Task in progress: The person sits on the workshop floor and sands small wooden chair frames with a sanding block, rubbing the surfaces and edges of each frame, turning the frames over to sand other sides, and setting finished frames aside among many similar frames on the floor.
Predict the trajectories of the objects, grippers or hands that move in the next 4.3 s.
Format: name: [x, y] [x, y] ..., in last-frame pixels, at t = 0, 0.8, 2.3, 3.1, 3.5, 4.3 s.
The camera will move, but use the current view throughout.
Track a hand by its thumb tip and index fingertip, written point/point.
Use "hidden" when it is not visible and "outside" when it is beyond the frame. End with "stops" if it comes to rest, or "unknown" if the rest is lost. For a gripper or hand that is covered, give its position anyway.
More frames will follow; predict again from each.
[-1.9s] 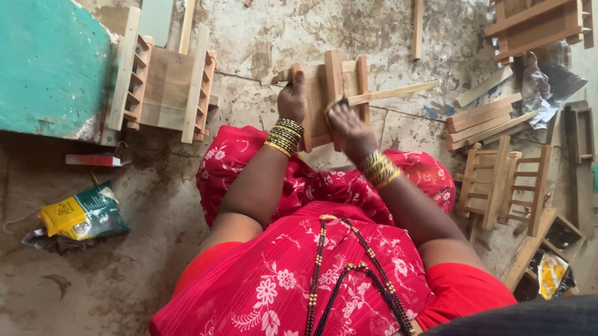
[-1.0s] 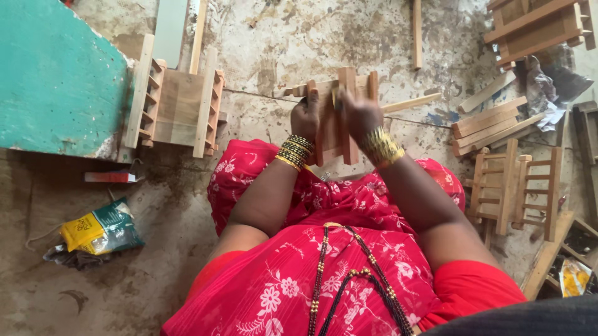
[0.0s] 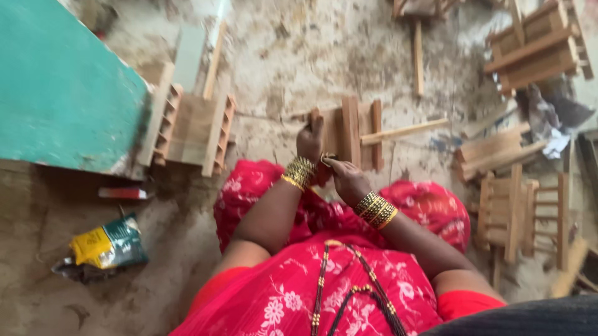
small wooden chair frame: [348, 135] [351, 142] [360, 142] [354, 139] [351, 138] [348, 139]
dark sanding block: [327, 160] [376, 117] hidden [385, 128] [390, 101] [399, 153]
left hand: [322, 116]/[322, 135] [335, 127]/[331, 132] [349, 135]/[342, 131] [340, 126]/[335, 125] [335, 122]/[332, 121] [329, 124]/[325, 121]
right hand: [334, 170]/[327, 159] [371, 131]/[368, 122] [387, 122]/[386, 122] [391, 129]/[385, 123] [397, 103]/[393, 93] [400, 156]/[397, 147]

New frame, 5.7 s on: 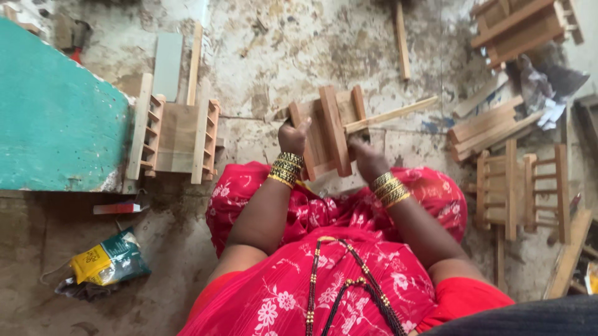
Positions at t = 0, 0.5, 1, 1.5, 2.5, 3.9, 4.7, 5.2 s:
small wooden chair frame: [328, 131] [335, 129] [335, 131] [329, 136] [333, 134] [298, 97] [303, 98] [319, 113]
dark sanding block: [359, 140] [368, 129] [378, 117] [383, 118] [417, 122] [389, 127] [383, 118] [387, 120]
left hand: [309, 118]/[305, 117] [314, 116]/[310, 117] [315, 117]/[314, 119] [308, 124]/[304, 118] [315, 120]/[312, 119] [302, 130]/[295, 124] [293, 121]/[296, 114] [309, 125]/[312, 114]
right hand: [359, 148]/[354, 136] [384, 147]/[378, 143] [373, 130]/[373, 115] [380, 126]/[376, 114] [419, 123]/[410, 115] [401, 119]/[404, 113] [393, 111]/[393, 106] [396, 113]/[397, 107]

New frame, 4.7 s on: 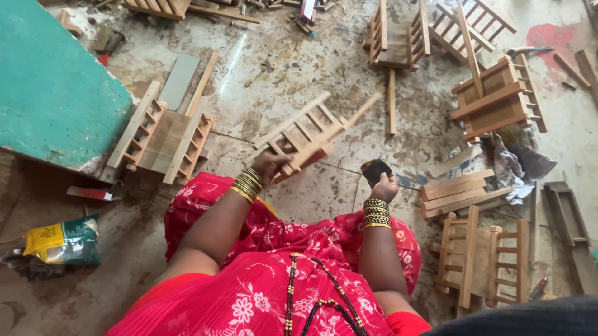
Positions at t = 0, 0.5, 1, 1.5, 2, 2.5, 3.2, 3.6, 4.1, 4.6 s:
small wooden chair frame: [302, 138] [313, 153] [195, 103] [162, 123] [155, 125] stops
small wooden chair frame: [481, 261] [481, 261] [481, 261] [481, 261] [481, 261] [481, 261] [493, 243] [351, 110] [331, 160] [334, 166]
dark sanding block: [376, 171] [379, 174] [385, 175] [388, 176] [388, 188] [456, 230] [520, 264] [480, 193] [406, 197] [358, 199]
left hand: [290, 156]/[294, 151] [303, 163]/[308, 153] [220, 125]/[214, 116] [192, 140]/[189, 140] [169, 164]/[126, 160] [245, 166]/[233, 144] [296, 174]/[290, 160] [308, 168]/[303, 158] [308, 193]/[308, 169] [317, 212]/[319, 199]
right hand: [386, 167]/[386, 162] [388, 169]/[390, 163] [393, 169]/[392, 164] [395, 170]/[395, 164] [401, 182]/[400, 181] [485, 222]/[497, 236] [523, 243]/[533, 239] [474, 166]/[482, 152] [332, 198]/[331, 189] [366, 186]/[370, 189]

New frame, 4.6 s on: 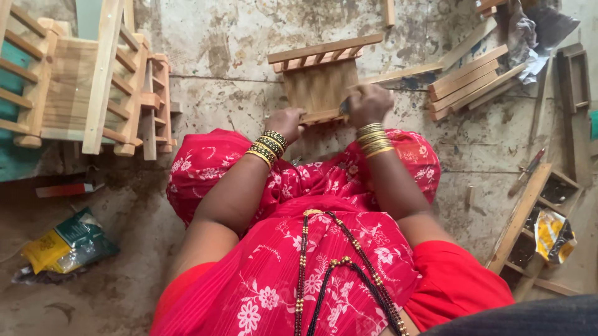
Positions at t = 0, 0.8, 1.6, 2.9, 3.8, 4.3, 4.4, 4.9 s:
left hand: [304, 130]/[303, 114] [302, 132]/[297, 126] [312, 126]/[311, 121] [318, 123]/[312, 118] [319, 123]/[310, 118] [310, 129]/[303, 123] [310, 132]/[303, 126] [306, 136]/[300, 131]
right hand: [352, 88]/[357, 90] [360, 88]/[363, 74] [356, 62]/[361, 58] [361, 64]/[367, 69] [388, 54]/[389, 60] [329, 81]/[332, 78] [359, 72]/[363, 69] [302, 94]/[305, 100]

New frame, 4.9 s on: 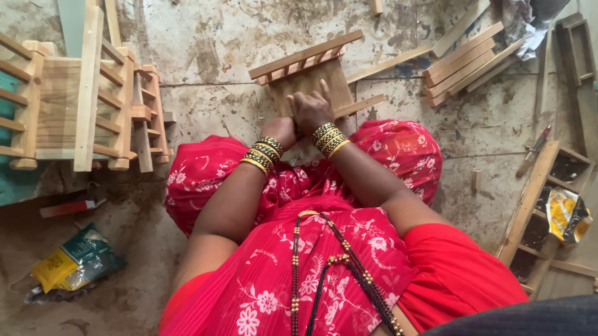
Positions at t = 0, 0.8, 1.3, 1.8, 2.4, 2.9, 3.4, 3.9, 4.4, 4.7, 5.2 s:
small wooden chair frame: [308, 86] [309, 80] [313, 79] [314, 78] [314, 76] [318, 75] [315, 79] stops
left hand: [303, 134]/[296, 130] [304, 126]/[299, 121] [308, 122]/[303, 115] [310, 120]/[305, 113] [311, 118]/[306, 110] [315, 116]/[310, 111] [313, 121]/[308, 117] [310, 118]/[305, 115] [312, 126]/[306, 120] stops
right hand: [294, 93]/[299, 98] [298, 88]/[304, 90] [355, 54]/[360, 57] [357, 51]/[364, 57] [319, 69]/[324, 71] [360, 46]/[365, 52] [358, 51]/[364, 59] [302, 76]/[308, 78] [375, 45]/[381, 51] [320, 73]/[324, 68] [378, 43]/[379, 49]

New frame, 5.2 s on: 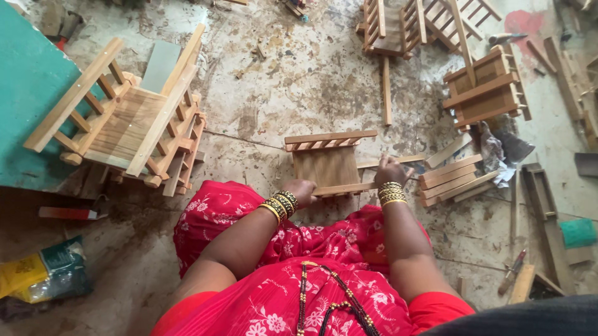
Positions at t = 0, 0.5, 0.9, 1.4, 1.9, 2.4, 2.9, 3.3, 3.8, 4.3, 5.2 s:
right hand: [383, 150]/[382, 155] [326, 160]/[329, 163] [380, 150]/[381, 158] [347, 158]/[349, 153] [337, 157]/[340, 156] [379, 149]/[378, 155] [325, 157]/[327, 163] [379, 149]/[384, 152] [351, 160]/[353, 156] [329, 161]/[331, 154] [321, 168]/[324, 172]

